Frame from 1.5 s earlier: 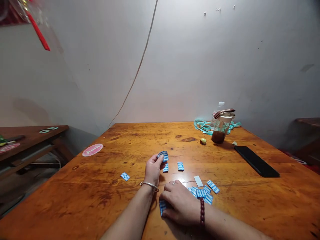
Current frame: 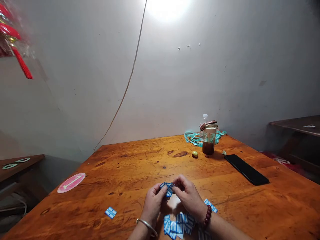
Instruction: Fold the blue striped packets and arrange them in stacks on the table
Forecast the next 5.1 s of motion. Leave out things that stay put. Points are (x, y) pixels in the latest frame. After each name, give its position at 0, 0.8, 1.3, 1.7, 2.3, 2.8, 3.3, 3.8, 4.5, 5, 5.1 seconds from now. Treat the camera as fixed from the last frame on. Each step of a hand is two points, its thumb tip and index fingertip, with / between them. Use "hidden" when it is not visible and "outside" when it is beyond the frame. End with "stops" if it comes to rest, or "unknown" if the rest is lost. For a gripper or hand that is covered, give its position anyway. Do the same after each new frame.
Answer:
stack of blue striped packets: (167, 190) (170, 193) (170, 192) (160, 183) (167, 189) (172, 192) (172, 194) (174, 198) (171, 193) (169, 197) (168, 196)
blue striped packet: hidden hidden hidden (174, 220) (173, 207) (173, 191) hidden hidden hidden hidden hidden
left hand: (169, 185)/(170, 190) (171, 188)/(172, 193) (173, 190)/(174, 195) (161, 182)/(163, 185) (168, 186)/(170, 191) (172, 189)/(175, 193) (173, 190)/(175, 195) (174, 194)/(179, 202) (169, 188)/(172, 188) stops
right hand: (174, 187)/(173, 188) (175, 188)/(173, 185) (177, 190)/(173, 189) (179, 228)/(172, 220) (174, 204)/(174, 203) (175, 185)/(174, 184) (174, 189)/(172, 191) (174, 194)/(174, 191) (171, 189)/(173, 188) (172, 191)/(169, 193) (173, 190)/(169, 193)

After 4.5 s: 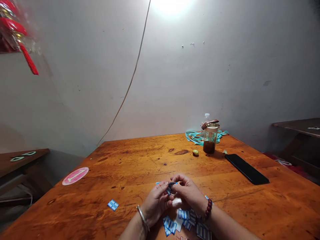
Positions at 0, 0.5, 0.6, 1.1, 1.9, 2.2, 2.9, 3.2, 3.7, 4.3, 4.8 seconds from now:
stack of blue striped packets: (171, 189) (169, 192) (168, 191) (170, 184) (169, 185) (172, 186) (171, 188) (169, 186) (173, 191) (192, 180) (191, 180)
left hand: (169, 184)/(172, 183) (170, 185)/(171, 186) (169, 183)/(171, 186) (171, 183)/(172, 187) (167, 182)/(169, 184) (172, 185)/(175, 187) (172, 187)/(172, 189) (171, 185)/(170, 186) (175, 189)/(175, 194) (170, 183)/(171, 184) (168, 183)/(169, 183)
right hand: (171, 185)/(173, 184) (172, 186)/(169, 189) (173, 186)/(169, 188) (173, 182)/(172, 180) (172, 185)/(171, 186) (174, 182)/(174, 187) (173, 197)/(167, 184) (173, 187)/(169, 180) (174, 185)/(173, 187) (194, 176)/(193, 177) (196, 176)/(192, 176)

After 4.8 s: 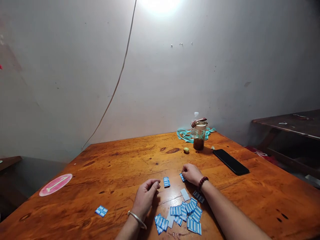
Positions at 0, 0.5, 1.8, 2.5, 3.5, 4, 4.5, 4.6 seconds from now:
bunch of blue striped packets: hidden hidden (175, 206) (167, 191) (167, 192) (167, 198) (168, 193) (168, 193)
left hand: (160, 182)/(161, 182) (161, 184)/(163, 186) (167, 189)/(169, 196) (166, 187)/(164, 192) (167, 188)/(168, 191) (168, 189)/(169, 195) (170, 189)/(171, 191) (170, 188)/(169, 191)
right hand: (186, 173)/(183, 173) (181, 176)/(178, 176) (178, 211)/(177, 207) (167, 189)/(169, 192) (170, 185)/(162, 181) (168, 189)/(161, 182) (169, 185)/(170, 189) (169, 185)/(169, 189)

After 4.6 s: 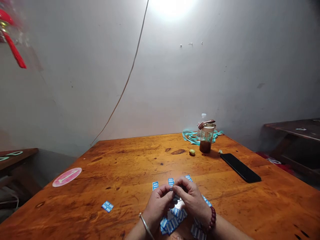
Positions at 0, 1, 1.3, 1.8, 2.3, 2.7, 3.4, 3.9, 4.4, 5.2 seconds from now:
bunch of blue striped packets: (174, 195) (162, 183) (165, 185) (166, 186) (167, 187) (166, 186) (172, 193) (174, 194) (164, 184) (170, 190)
blue striped packet: hidden hidden hidden hidden hidden hidden hidden hidden (176, 219) (176, 184)
left hand: (175, 190)/(175, 193) (163, 181)/(165, 183) (165, 182)/(167, 185) (166, 183)/(168, 186) (167, 183)/(168, 188) (168, 183)/(169, 187) (173, 188)/(173, 193) (175, 190)/(176, 194) (164, 182)/(165, 183) (170, 186)/(170, 189)
right hand: (175, 186)/(174, 191) (177, 203)/(172, 198) (179, 217)/(174, 212) (181, 212)/(176, 210) (181, 210)/(177, 207) (183, 216)/(178, 209) (176, 188)/(177, 190) (176, 187)/(174, 188) (178, 228)/(173, 216) (173, 187)/(175, 193)

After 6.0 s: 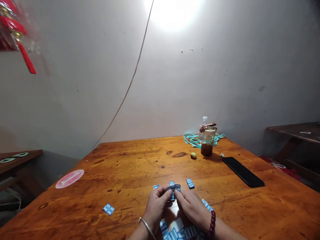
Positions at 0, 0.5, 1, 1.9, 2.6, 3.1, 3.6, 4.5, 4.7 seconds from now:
bunch of blue striped packets: (171, 194) (175, 194) (170, 192) (165, 188) (166, 188) (169, 194) (172, 207) (169, 195) (170, 195)
blue striped packet: hidden hidden hidden hidden (175, 221) (175, 221) (176, 203) (175, 193) (177, 191)
left hand: (174, 190)/(174, 193) (175, 191)/(175, 196) (170, 187)/(169, 192) (166, 183)/(165, 188) (166, 184)/(166, 189) (169, 189)/(169, 191) (172, 199)/(171, 202) (170, 190)/(169, 195) (171, 190)/(171, 194)

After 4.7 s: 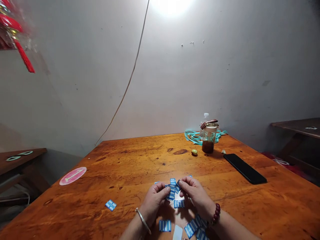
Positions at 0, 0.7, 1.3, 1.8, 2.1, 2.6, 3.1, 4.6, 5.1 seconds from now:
bunch of blue striped packets: (170, 192) (173, 195) (173, 196) (172, 192) (173, 194) (174, 198) (174, 193) (173, 189) (175, 192)
left hand: (171, 187)/(171, 191) (174, 188)/(173, 194) (175, 191)/(173, 195) (173, 187)/(173, 192) (173, 187)/(173, 194) (175, 191)/(175, 196) (171, 187)/(178, 190) (171, 184)/(175, 190) (176, 192)/(179, 194)
right hand: (179, 181)/(179, 186) (175, 189)/(180, 194) (177, 189)/(177, 192) (176, 188)/(179, 189) (175, 190)/(178, 190) (177, 191)/(177, 193) (177, 189)/(179, 190) (177, 186)/(178, 189) (177, 188)/(178, 192)

